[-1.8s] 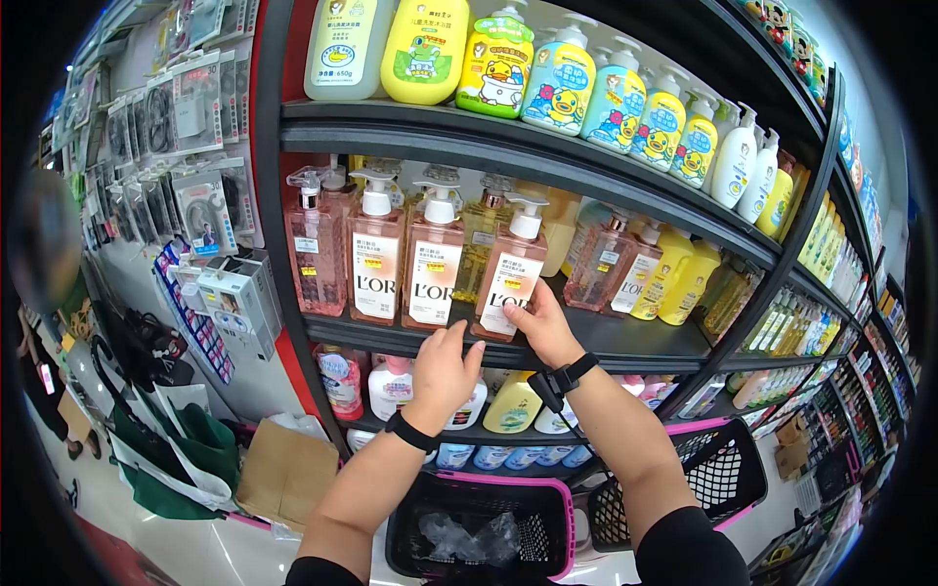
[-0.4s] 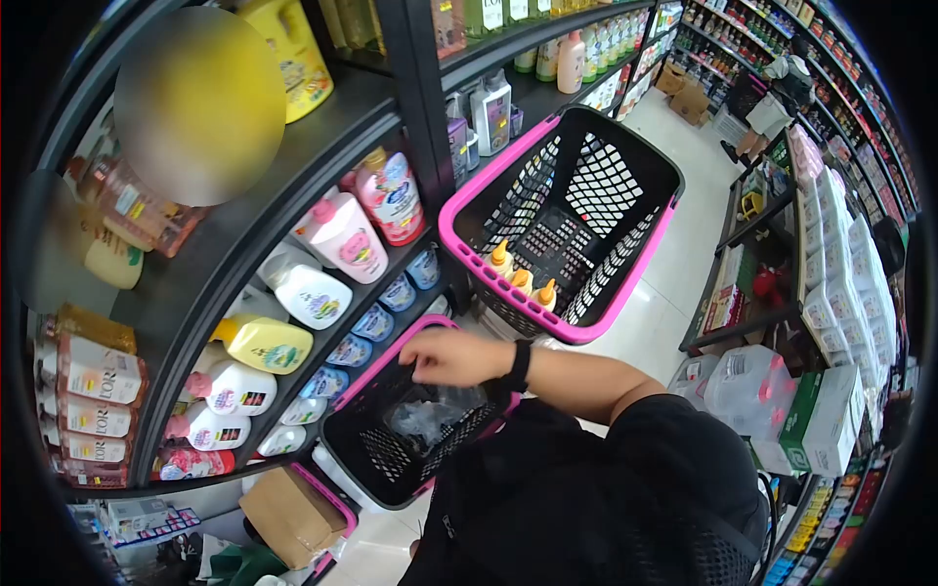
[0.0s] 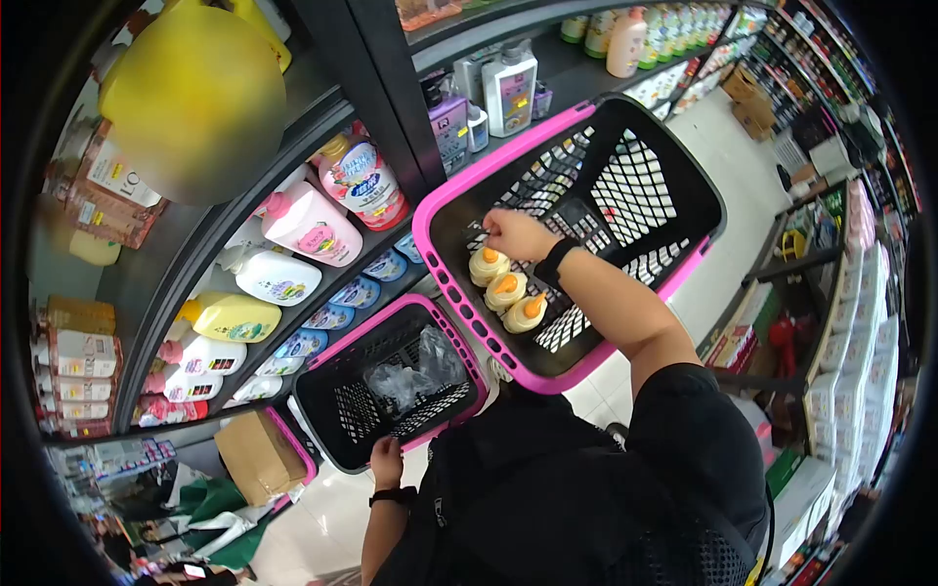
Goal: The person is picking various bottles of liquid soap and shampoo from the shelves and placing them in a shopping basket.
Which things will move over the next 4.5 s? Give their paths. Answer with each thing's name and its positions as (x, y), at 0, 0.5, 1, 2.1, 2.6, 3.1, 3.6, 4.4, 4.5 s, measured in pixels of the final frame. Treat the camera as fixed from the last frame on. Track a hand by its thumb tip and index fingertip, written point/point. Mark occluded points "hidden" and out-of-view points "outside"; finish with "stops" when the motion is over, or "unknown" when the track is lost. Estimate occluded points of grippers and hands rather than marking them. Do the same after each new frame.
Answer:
cream Coati jug with orange pump: (488, 265) (484, 262) (490, 251) (134, 272) (180, 73) (190, 54) (205, 40) (236, 71) (227, 56)
left hand: (395, 441)/(395, 440) (390, 468)/(385, 466) (359, 396)/(348, 385) (197, 323)/(156, 252) (201, 122)/(189, 80) (226, 93)/(198, 63) (240, 85)/(205, 63) (240, 82)/(206, 78) (241, 109)/(184, 106)
right hand: (488, 245)/(486, 226) (487, 265)/(484, 251) (492, 241)/(504, 223) (159, 251)/(163, 141) (192, 63)/(229, 4) (209, 54)/outside (235, 70)/(263, 10) (529, 300)/(514, 272) (517, 296)/(502, 271)

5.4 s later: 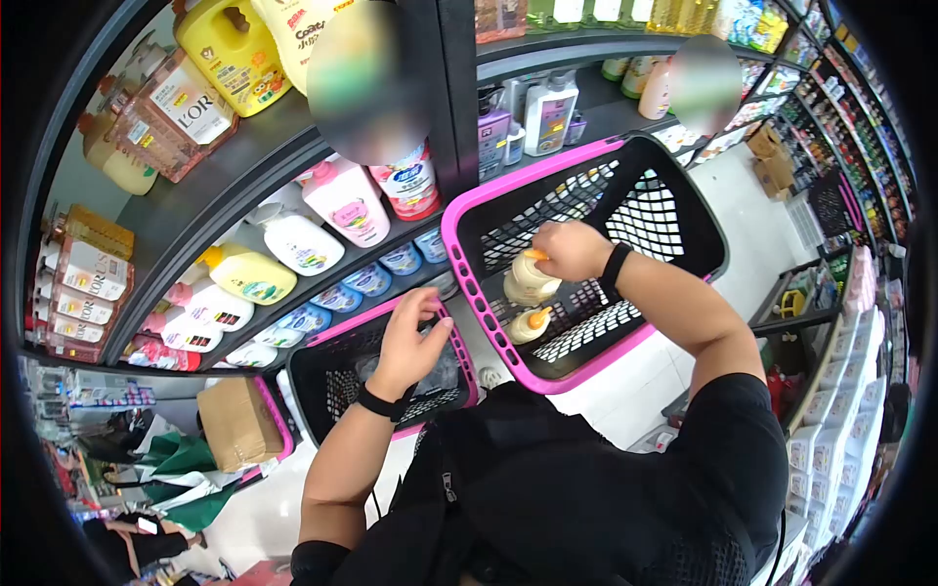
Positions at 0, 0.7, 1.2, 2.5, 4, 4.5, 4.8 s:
cream Coati jug with orange pump: (531, 277) (363, 383) (198, 209) (219, 94) (220, 82) stops
cream Coati jug with orange pump: (529, 325) (529, 325) hidden hidden (534, 326) (362, 412) (268, 426)
left hand: (448, 325)/(434, 292) (427, 409)/(404, 332) (203, 248)/(207, 202) (218, 127)/(207, 96) (348, 375)/(347, 371) (425, 383)/(370, 279) (331, 444)/(312, 358)
right hand: (543, 266)/(546, 254) (318, 329)/(322, 284) (226, 238)/(244, 130) (291, 226)/(284, 152) (551, 309)/(549, 293) (438, 359)/(457, 303) (242, 331)/(244, 286)

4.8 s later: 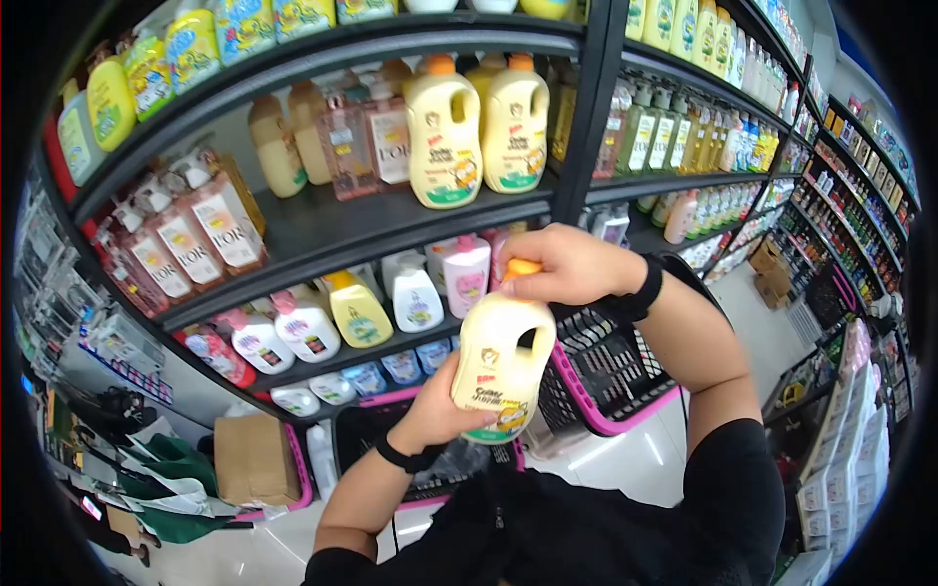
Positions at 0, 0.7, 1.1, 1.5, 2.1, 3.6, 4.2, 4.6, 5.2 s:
cream Coati jug with orange pump: (503, 362) (349, 193) (342, 161) (348, 158) (355, 157) stops
large black shopping basket with pink rim: (608, 359) (608, 359) (608, 359) (608, 359) (608, 359) (647, 339) (634, 339) (634, 337) (621, 347)
left hand: (499, 415)/(492, 350) (354, 230)/(342, 195) (347, 195)/(333, 161) (352, 197)/(334, 163) (355, 194)/(333, 164) (632, 435)/(621, 425) (669, 183)/(667, 158) (624, 114)/(577, 92) (624, 127)/(604, 118)
right hand: (511, 288)/(508, 267) (354, 239)/(376, 176) (347, 205)/(368, 147) (356, 200)/(382, 146) (381, 252)/(393, 211) (704, 447)/(705, 441) (697, 364)/(695, 357) (722, 344)/(717, 338) (728, 330)/(723, 327)

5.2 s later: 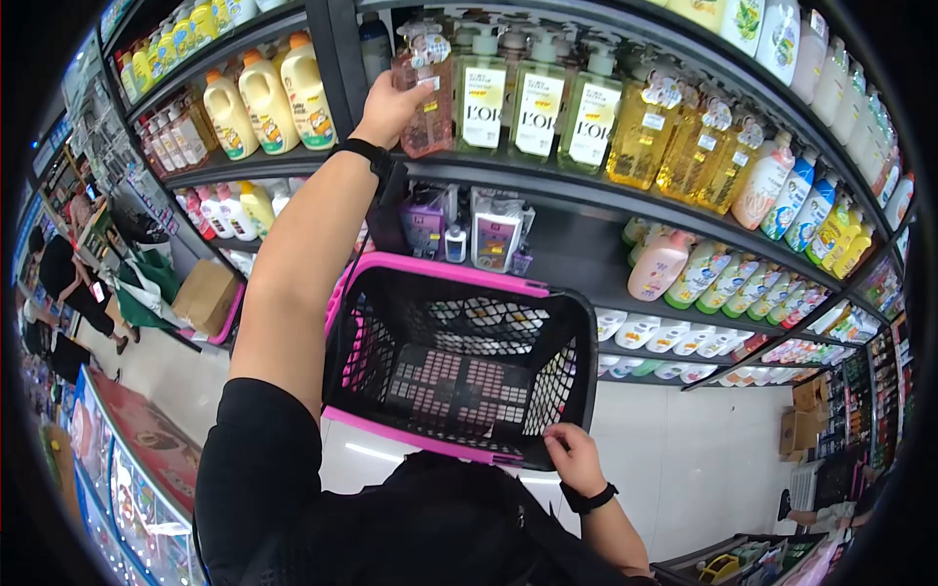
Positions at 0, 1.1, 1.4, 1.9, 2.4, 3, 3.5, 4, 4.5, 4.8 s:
clear pink pump bottle with round tag: (424, 100) (384, 329) (399, 335) (407, 341) (413, 344) (409, 337) stops
green L'OR pump bottle: (479, 103) (479, 103) (479, 103) (479, 103) (479, 103) (479, 103) (484, 97) (401, 170) (356, 327) (340, 334)
left hand: (430, 84)/(418, 76) (352, 332)/(371, 302) (373, 329)/(391, 315) (403, 342)/(415, 332) (396, 344)/(411, 326) (449, 288)/(457, 270) (486, 122)/(462, 85) (397, 209)/(407, 167) (347, 352)/(361, 313) (317, 333)/(330, 290)
right hand: (549, 441)/(549, 433) (370, 344)/(385, 315) (389, 343)/(403, 316) (441, 429)/(453, 404) (463, 434)/(471, 421) (463, 424)/(470, 418) (462, 429)/(470, 424) (449, 374)/(457, 360) (340, 325)/(366, 289) (347, 357)/(363, 322)

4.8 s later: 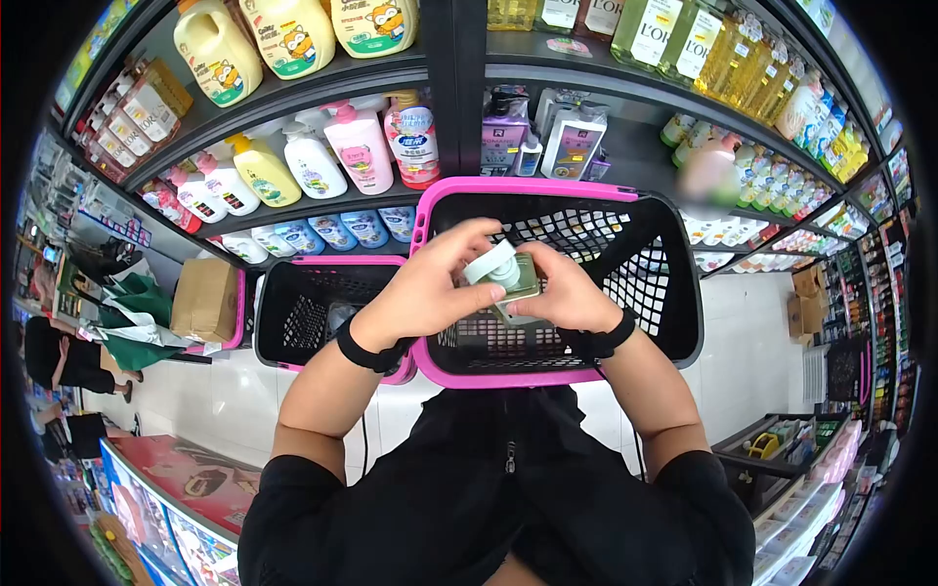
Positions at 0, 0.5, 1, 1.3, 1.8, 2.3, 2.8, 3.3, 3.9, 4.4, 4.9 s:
green L'OR pump bottle: (511, 283) (535, 280) (494, 301) (482, 295) (479, 289) stops
green L'OR pump bottle: (646, 29) (646, 29) (646, 29) (646, 29) (646, 29) (646, 29) (652, 18) (649, 31) (609, 272) (571, 279) (557, 288)
left hand: (494, 291)/(500, 226) (527, 277)/(522, 259) (483, 298)/(492, 285) (472, 288)/(471, 284) (473, 280)/(470, 285) (556, 228)/(545, 225) (648, 30)/(615, 1) (641, 55)/(616, 33) (594, 312)/(586, 272) (558, 283)/(560, 260) (535, 295)/(540, 279)
right hand: (509, 310)/(511, 261) (531, 302)/(534, 265) (567, 291)/(567, 272) (580, 273)/(579, 266) (582, 274)/(581, 273) (643, 297)/(642, 285) (653, 347)/(655, 329) (654, 339)/(651, 324) (597, 273)/(602, 227) (555, 311)/(557, 268) (550, 297)/(551, 267)

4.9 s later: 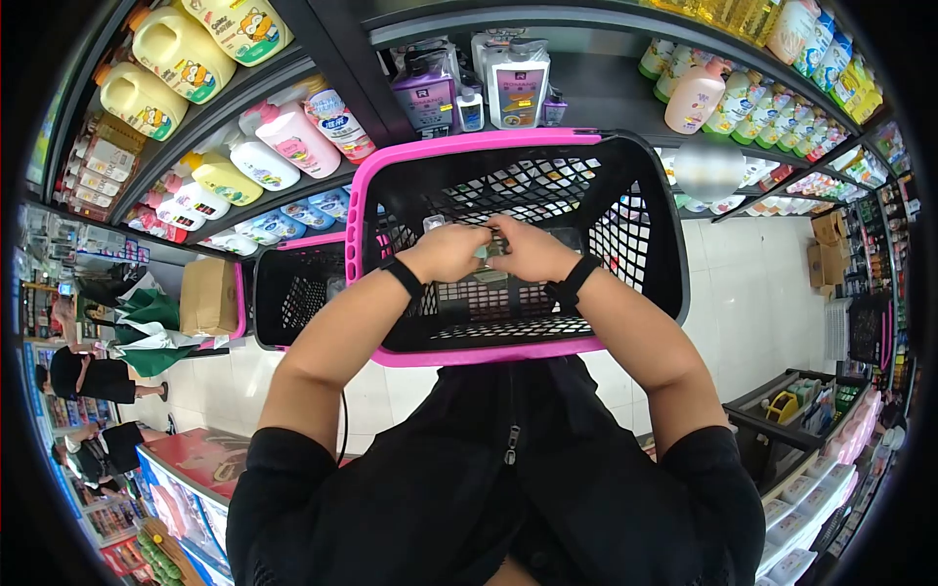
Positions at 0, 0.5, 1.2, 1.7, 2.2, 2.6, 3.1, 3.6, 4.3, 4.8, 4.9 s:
green L'OR pump bottle: (491, 256) (444, 268) (440, 263) (450, 267) (469, 276) (469, 276) (469, 276) (469, 276) hidden hidden hidden
green L'OR pump bottle: outside outside outside outside outside outside (608, 55) (604, 242) (504, 264) (461, 294) (455, 295)
left hand: (477, 263)/(482, 245) (443, 272)/(446, 263) (438, 260)/(438, 255) (451, 261)/(451, 248) outside outside (638, 105)/(614, 57) (600, 283)/(589, 213) (495, 269)/(492, 247) (459, 295)/(466, 278) (448, 293)/(457, 276)
right hand: (490, 266)/(493, 231) (543, 304)/(539, 266) (560, 322)/(560, 291) (573, 314)/(574, 287) (612, 319)/(610, 292) (635, 327)/(631, 300) (663, 291)/(662, 254) (597, 272)/(605, 218) (502, 289)/(504, 245) (543, 337)/(543, 302) (551, 340)/(551, 307)

